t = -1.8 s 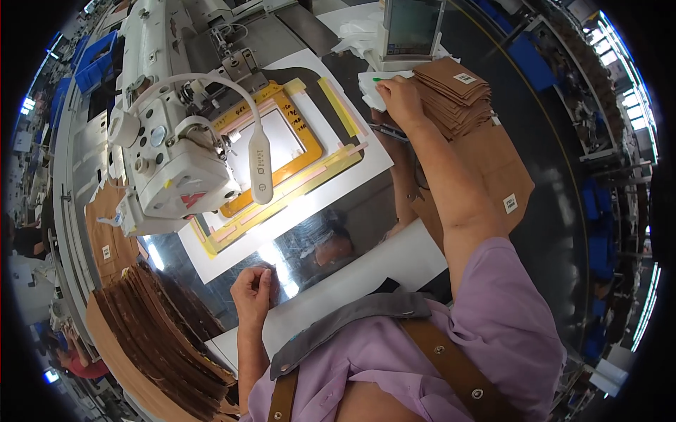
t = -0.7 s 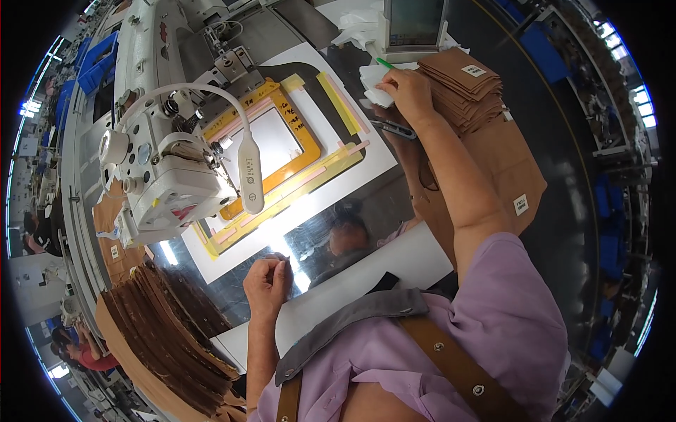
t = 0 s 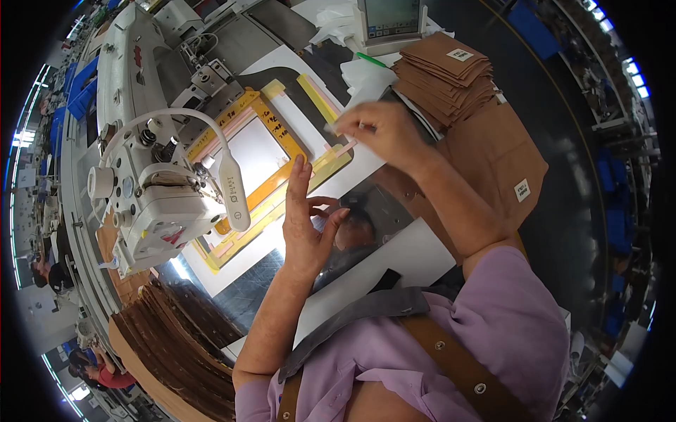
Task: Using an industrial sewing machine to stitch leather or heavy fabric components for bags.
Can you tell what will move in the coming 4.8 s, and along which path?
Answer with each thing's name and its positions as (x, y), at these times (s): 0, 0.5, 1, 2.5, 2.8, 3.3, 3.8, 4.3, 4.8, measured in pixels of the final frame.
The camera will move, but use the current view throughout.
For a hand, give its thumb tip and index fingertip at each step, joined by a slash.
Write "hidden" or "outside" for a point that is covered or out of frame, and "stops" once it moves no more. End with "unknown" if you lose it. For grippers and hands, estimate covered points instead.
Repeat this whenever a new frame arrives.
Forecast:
white backing strip: (338, 126) (342, 224) (315, 256) (277, 203) (269, 203) (273, 199) hidden hidden hidden
green-handled tool: (371, 60) (358, 53) (363, 46) (146, 222) stops
left hand: (339, 208)/(316, 172) (319, 264)/(322, 251) (304, 289)/(300, 282) (249, 226)/(245, 227) (251, 232)/(240, 232) (294, 237)/(257, 212) (293, 237)/(253, 211) (290, 228)/(248, 207) (294, 220)/(249, 201)
right hand: (342, 131)/(341, 125) (364, 55)/(366, 44) (365, 52)/(367, 44) (305, 181)/(312, 174) (294, 178)/(305, 170) (306, 181)/(306, 166) (306, 213)/(299, 175) (301, 207)/(299, 164) (298, 203)/(300, 166)

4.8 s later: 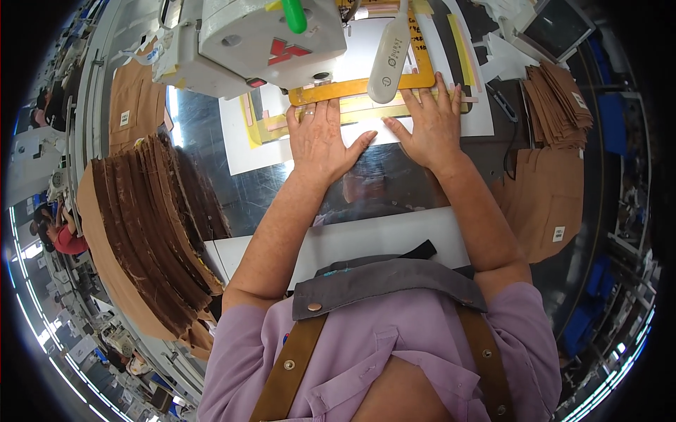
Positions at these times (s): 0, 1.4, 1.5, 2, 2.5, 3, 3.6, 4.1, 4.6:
large brown fabric panel: (103, 253) (103, 253) (103, 253) (103, 253) (114, 256) (168, 248) (357, 197) (387, 198) (386, 197)
left hand: (374, 134)/(332, 90) (360, 116)/(315, 84) (361, 112)/(314, 80) (144, 180)/(134, 185) (110, 216)/(106, 216) (243, 235)/(241, 226) (316, 193)/(290, 161) (301, 164)/(269, 137) (306, 154)/(292, 142)
right hand: (386, 119)/(405, 87) (391, 111)/(413, 79) (399, 109)/(423, 78) (412, 93)/(443, 71) (411, 89)/(439, 68) (421, 126)/(422, 112) (414, 156)/(425, 132) (466, 144)/(479, 126) (422, 128)/(427, 114)

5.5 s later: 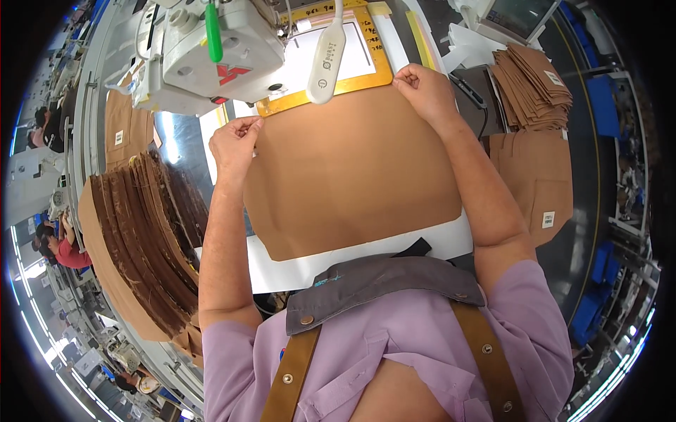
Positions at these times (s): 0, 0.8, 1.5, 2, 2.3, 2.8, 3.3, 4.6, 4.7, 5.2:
large brown fabric panel: (352, 169) (348, 89) (340, 66) (323, 58) (317, 65) (318, 64) (324, 67) (311, 65) (322, 59) (322, 57)
left hand: (259, 123)/(257, 122) (218, 85)/(216, 79) (203, 103)/(198, 95) (286, 153)/(252, 121) (281, 147)/(246, 121) (281, 149)/(250, 120) (274, 149)/(246, 125) (270, 153)/(250, 129) (265, 148)/(249, 124) (261, 150)/(246, 127)
right hand: (395, 83)/(397, 83) (377, 4)/(380, 1) outside (414, 116)/(420, 77) (418, 109)/(421, 77) (418, 109)/(417, 81) (419, 108)/(419, 84) (417, 110)/(419, 83) (413, 105)/(415, 80) unknown

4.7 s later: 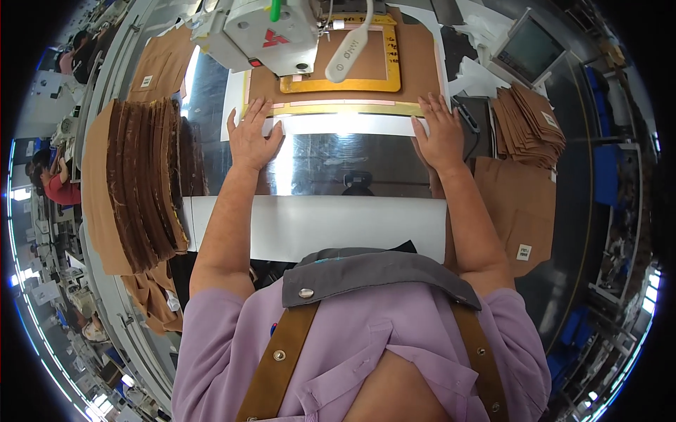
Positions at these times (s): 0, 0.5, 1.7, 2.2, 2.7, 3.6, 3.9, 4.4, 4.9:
small brown pocket piece with white label: (539, 114) (539, 114) (539, 114) (542, 114) (539, 109) (388, 133) (385, 140) (370, 88) (358, 63)
left hand: (277, 124)/(269, 99) (272, 126)/(266, 102) (257, 121)/(249, 108) (259, 122)/(252, 108) (259, 122)/(252, 107) (357, 152)/(350, 136) (352, 158)/(345, 137) (337, 114)/(327, 110) (321, 110)/(313, 91)

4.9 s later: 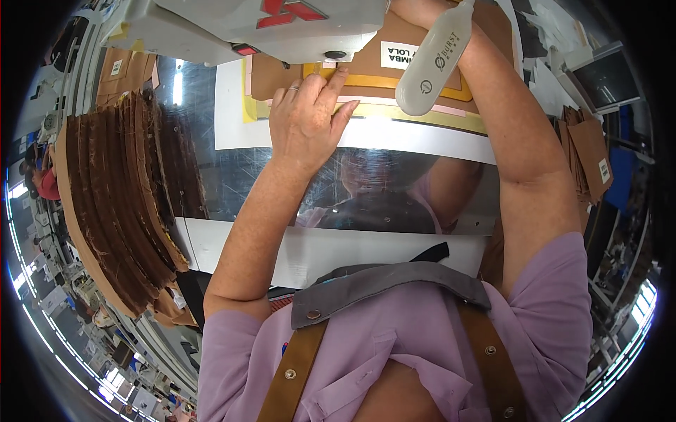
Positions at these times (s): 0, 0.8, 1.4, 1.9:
left hand: (351, 104)/(340, 76) (353, 108)/(334, 72) (346, 107)/(334, 67) (267, 70)/(261, 61)

